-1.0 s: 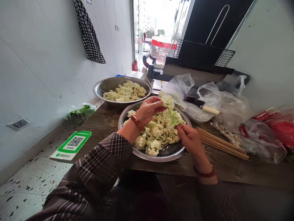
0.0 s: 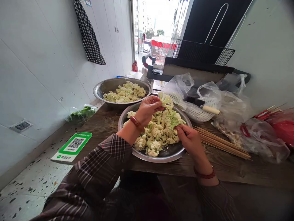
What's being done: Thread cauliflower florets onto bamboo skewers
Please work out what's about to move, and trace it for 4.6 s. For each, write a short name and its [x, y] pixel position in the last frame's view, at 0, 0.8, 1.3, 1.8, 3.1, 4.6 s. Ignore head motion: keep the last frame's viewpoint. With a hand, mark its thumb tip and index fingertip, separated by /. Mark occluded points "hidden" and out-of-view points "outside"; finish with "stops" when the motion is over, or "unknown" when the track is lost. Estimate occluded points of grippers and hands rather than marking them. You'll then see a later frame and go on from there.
cauliflower floret: [166, 101] [169, 101] [169, 104] [168, 105] [167, 107] [168, 109]
left hand: [165, 102]/[159, 102] [167, 105]/[163, 103] [167, 104]/[162, 104] [166, 105]/[160, 103] [166, 110]/[161, 110] [167, 112]/[164, 113]

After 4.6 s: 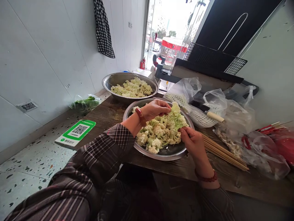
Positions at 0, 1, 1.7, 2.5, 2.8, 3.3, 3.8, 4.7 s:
bamboo skewer with cauliflower florets: [177, 120] [180, 116] [179, 116] [177, 115] [178, 115] [182, 102] [179, 104] [183, 108]
cauliflower floret: [175, 109] [182, 108] [179, 106] [176, 107] [178, 108] [184, 93] [181, 97] [186, 100]
left hand: [173, 111]/[170, 112] [178, 106]/[176, 112] [178, 108]/[176, 110] [177, 109]/[171, 112] [178, 109]/[173, 112] [187, 107]/[185, 99] [188, 111]/[180, 100] [188, 106]/[176, 98]
right hand: [180, 130]/[179, 137] [183, 126]/[183, 136] [181, 126]/[178, 133] [180, 129]/[175, 127] [181, 128]/[176, 127] [183, 118]/[177, 118] [178, 120]/[173, 119] [183, 123]/[176, 124]

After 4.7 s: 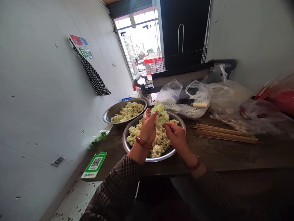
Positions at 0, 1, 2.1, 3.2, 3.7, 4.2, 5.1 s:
bamboo skewer with cauliflower florets: [160, 114] [158, 119] [160, 119] [170, 115] hidden hidden [161, 122]
cauliflower floret: [159, 107] [156, 112] [158, 112] [170, 109] hidden hidden [159, 117]
small cauliflower floret: hidden hidden hidden hidden hidden [156, 118] [153, 113]
left hand: [160, 112]/[153, 109] [153, 110]/[153, 114] [156, 112]/[155, 115] [159, 120]/[158, 120] [158, 130]/[157, 129] [154, 114]/[151, 116] [154, 116]/[154, 113]
right hand: [165, 126]/[162, 128] [163, 130]/[161, 131] [165, 130]/[162, 131] [173, 124]/[172, 127] unknown

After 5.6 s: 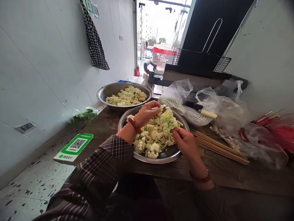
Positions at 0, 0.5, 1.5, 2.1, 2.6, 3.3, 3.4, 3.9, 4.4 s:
bamboo skewer with cauliflower florets: [169, 120] [169, 120] [169, 120] [170, 121] [169, 120] [169, 115] [179, 109] [184, 109] [203, 102]
small cauliflower floret: [162, 108] [163, 108] [165, 110] [169, 111] [169, 111] hidden hidden hidden hidden
left hand: [163, 111]/[161, 108] [163, 108]/[160, 108] [163, 112]/[161, 112] [167, 112]/[165, 113] [169, 114]/[166, 113] [162, 104]/[161, 105] [161, 102]/[160, 104] [173, 122]/[170, 124] [184, 135]/[182, 136]
right hand: [173, 131]/[170, 135] [173, 131]/[169, 134] [174, 132]/[172, 136] [174, 131]/[172, 136] [173, 131]/[169, 133] [175, 129]/[172, 130] [181, 127]/[177, 127] [185, 127]/[181, 127] [185, 120]/[183, 122]

